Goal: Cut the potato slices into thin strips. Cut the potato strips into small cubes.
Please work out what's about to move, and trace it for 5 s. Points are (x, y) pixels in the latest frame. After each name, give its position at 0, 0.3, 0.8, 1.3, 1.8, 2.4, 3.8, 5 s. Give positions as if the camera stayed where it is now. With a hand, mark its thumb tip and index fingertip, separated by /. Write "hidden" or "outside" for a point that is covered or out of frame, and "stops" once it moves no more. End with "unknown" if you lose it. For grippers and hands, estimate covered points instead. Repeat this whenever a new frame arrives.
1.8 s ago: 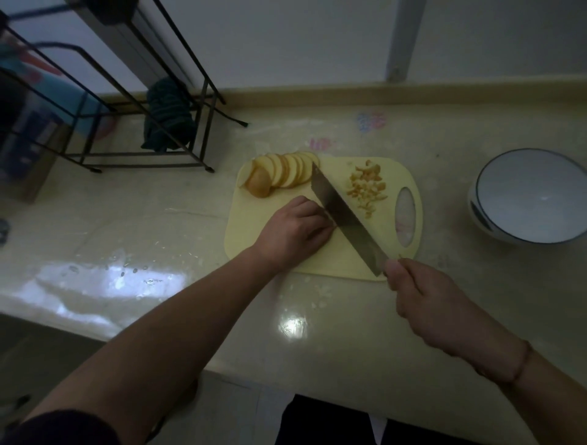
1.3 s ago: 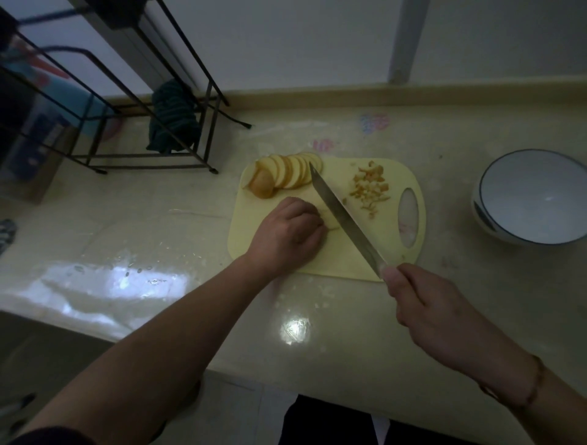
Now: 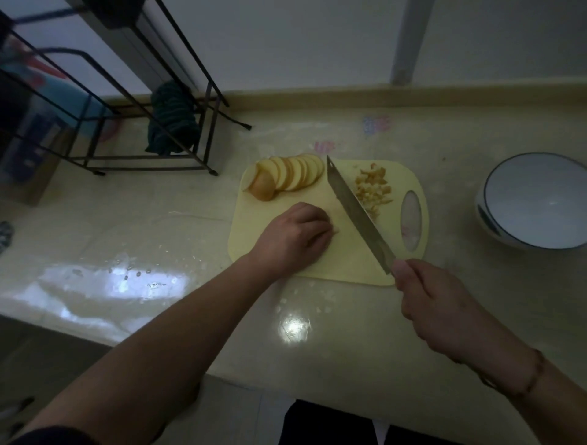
steel cleaver with dark handle: (363, 223) (341, 234) (350, 246) (357, 229) (348, 229) (337, 244) (386, 238) (390, 240)
bunch of thin potato strips: (334, 228) hidden hidden hidden (326, 224) (326, 225) (365, 212) (365, 201)
left hand: (329, 229)/(328, 226) (325, 232)/(325, 227) (325, 231)/(326, 226) (324, 232)/(325, 228) (323, 234)/(313, 226) (319, 245)/(314, 237) (389, 242)/(364, 222) (364, 232)/(344, 213)
right hand: (397, 260)/(400, 294) (381, 279)/(391, 312) (389, 299)/(393, 327) (395, 263)/(397, 296) (386, 272)/(395, 305) (382, 279)/(397, 311) (406, 268)/(411, 247) (428, 272)/(448, 266)

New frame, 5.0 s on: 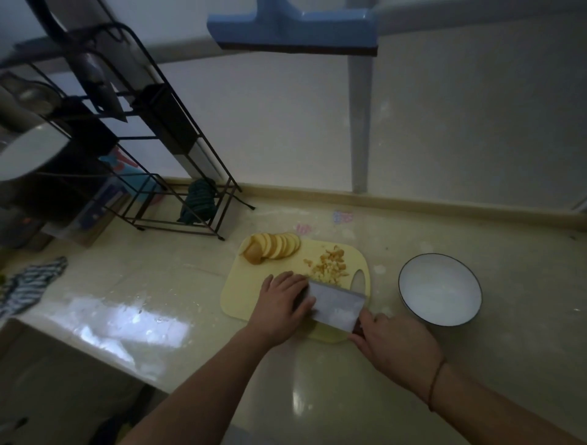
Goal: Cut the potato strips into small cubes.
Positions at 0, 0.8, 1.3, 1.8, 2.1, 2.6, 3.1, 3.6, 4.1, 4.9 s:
steel cleaver with dark handle: (330, 305) (320, 308) (328, 314) (322, 312) (324, 314) (327, 316) (319, 316) (319, 315) (302, 305) (308, 299)
round potato slice: (295, 241) (299, 245) (301, 247) (300, 249) (298, 251) (304, 250) (299, 270) (268, 254) (265, 294) (297, 284)
bunch of thin potato strips: (323, 273) (307, 276) stops
left hand: (313, 296)/(307, 280) (297, 250)/(295, 232) (302, 259)/(303, 235) (294, 259)/(305, 239) (294, 253)/(306, 246) (303, 240)/(305, 237) (298, 259)/(295, 260) (276, 248)/(276, 245) (259, 306)/(259, 304) (291, 298)/(296, 290)
right hand: (351, 332)/(373, 330) (343, 353)/(360, 331) (350, 347)/(377, 349) (344, 358)/(369, 341) (348, 349)/(375, 352) (351, 358)/(377, 359) (342, 355)/(370, 354) (340, 361)/(368, 368) (324, 332)/(316, 361) (322, 334)/(326, 360)

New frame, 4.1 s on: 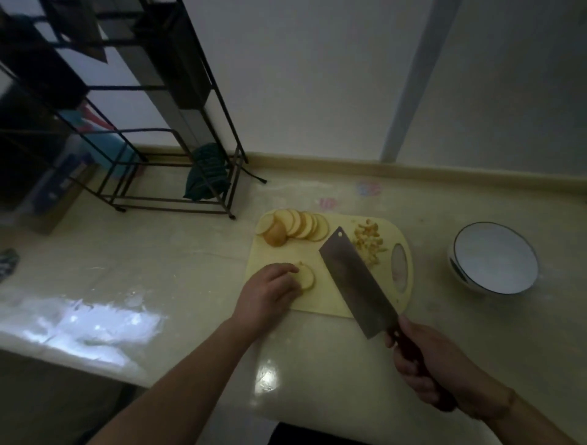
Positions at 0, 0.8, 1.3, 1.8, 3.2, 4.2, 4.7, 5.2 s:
steel cleaver with dark handle: (360, 285) (366, 278) (366, 281) (372, 282) (388, 263) (361, 278) (368, 277) (353, 279)
round potato slice: (302, 276) (334, 263) (334, 266) (324, 270) hidden (320, 271) (330, 270) (336, 273)
left hand: (299, 290)/(296, 288) (331, 279)/(334, 270) (337, 278)/(333, 260) (328, 281)/(324, 264) (332, 262)/(339, 257) (325, 288)/(318, 262) (334, 285)/(327, 264) (334, 280)/(336, 268)
right hand: (396, 313)/(386, 345) (393, 315)/(395, 341) (392, 317)/(392, 344) (401, 318)/(399, 346) (418, 304)/(410, 329) (391, 318)/(386, 341) (392, 314)/(389, 341) (381, 323)/(380, 347)

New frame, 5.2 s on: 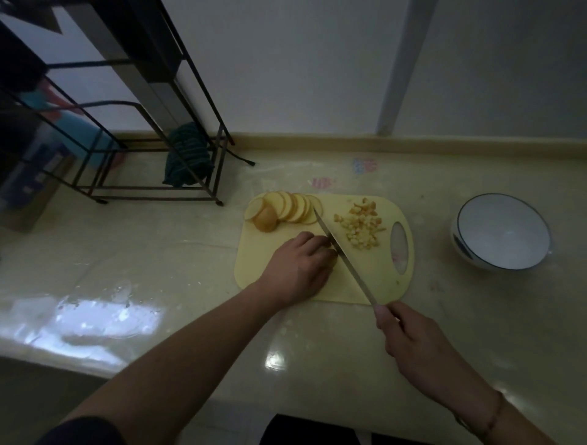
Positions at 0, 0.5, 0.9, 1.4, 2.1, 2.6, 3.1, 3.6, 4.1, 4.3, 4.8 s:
steel cleaver with dark handle: (349, 261) (353, 276) (343, 259) (351, 266) (346, 269) (351, 276) (346, 269) (350, 264) (347, 273) (349, 275) (338, 257)
right hand: (380, 308)/(380, 333) (387, 326)/(398, 353) (369, 297)/(381, 326) (385, 306)/(385, 334) (378, 315)/(387, 343) (388, 318)/(394, 350) (380, 312)/(384, 335) (382, 305)/(384, 331) (384, 318)/(394, 344) (385, 319)/(393, 345) (369, 291)/(380, 320)

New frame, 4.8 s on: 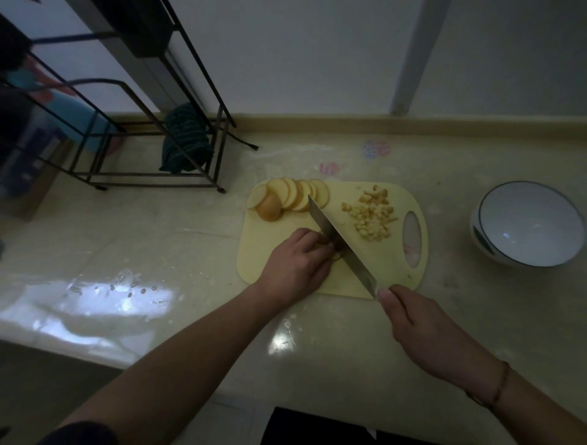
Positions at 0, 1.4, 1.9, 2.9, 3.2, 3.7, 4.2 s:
steel cleaver with dark handle: (346, 250) (344, 257) (352, 264) (352, 259) (346, 264) (352, 278) (346, 256)
left hand: (329, 258)/(332, 247) (330, 260)/(330, 257) (326, 261)/(323, 259) stops
right hand: (379, 288)/(389, 318) (378, 290)/(391, 319) (389, 302)/(400, 333) (390, 291)/(398, 320) (385, 302)/(398, 331) (394, 321)/(404, 348) (384, 290)/(392, 319)

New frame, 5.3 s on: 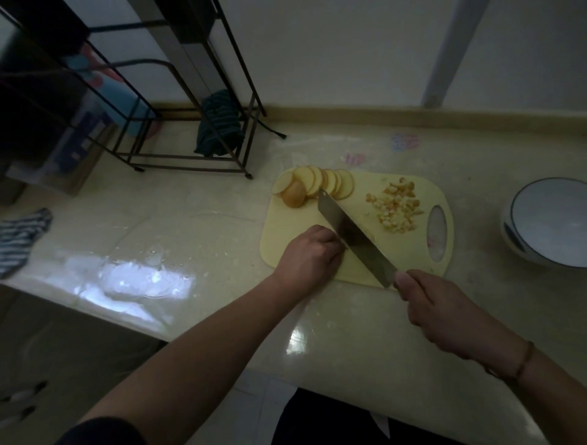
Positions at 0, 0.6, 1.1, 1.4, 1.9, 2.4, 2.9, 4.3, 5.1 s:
steel cleaver with dark handle: (359, 243) (358, 256) (352, 265) (340, 247) (404, 223) (384, 236) (372, 243) (372, 237) (373, 242)
round potato slice: hidden (362, 235) (361, 235) (354, 235) (371, 234) (344, 236) (335, 232) (358, 235) (361, 233)
left hand: (343, 250)/(344, 249) (362, 257)/(350, 243) (368, 257)/(340, 248) (258, 196)/(268, 191) (359, 254)/(380, 225) (349, 252)/(339, 218) (337, 246)/(319, 205) (352, 245)/(347, 227) (355, 243)/(352, 236)
right hand: (395, 271)/(405, 302) (381, 288)/(391, 304) (374, 294)/(382, 300) (375, 283)/(386, 310) (437, 261)/(432, 293) (422, 276)/(421, 307) (405, 287)/(409, 318) (401, 282)/(403, 311) (407, 289)/(411, 322)

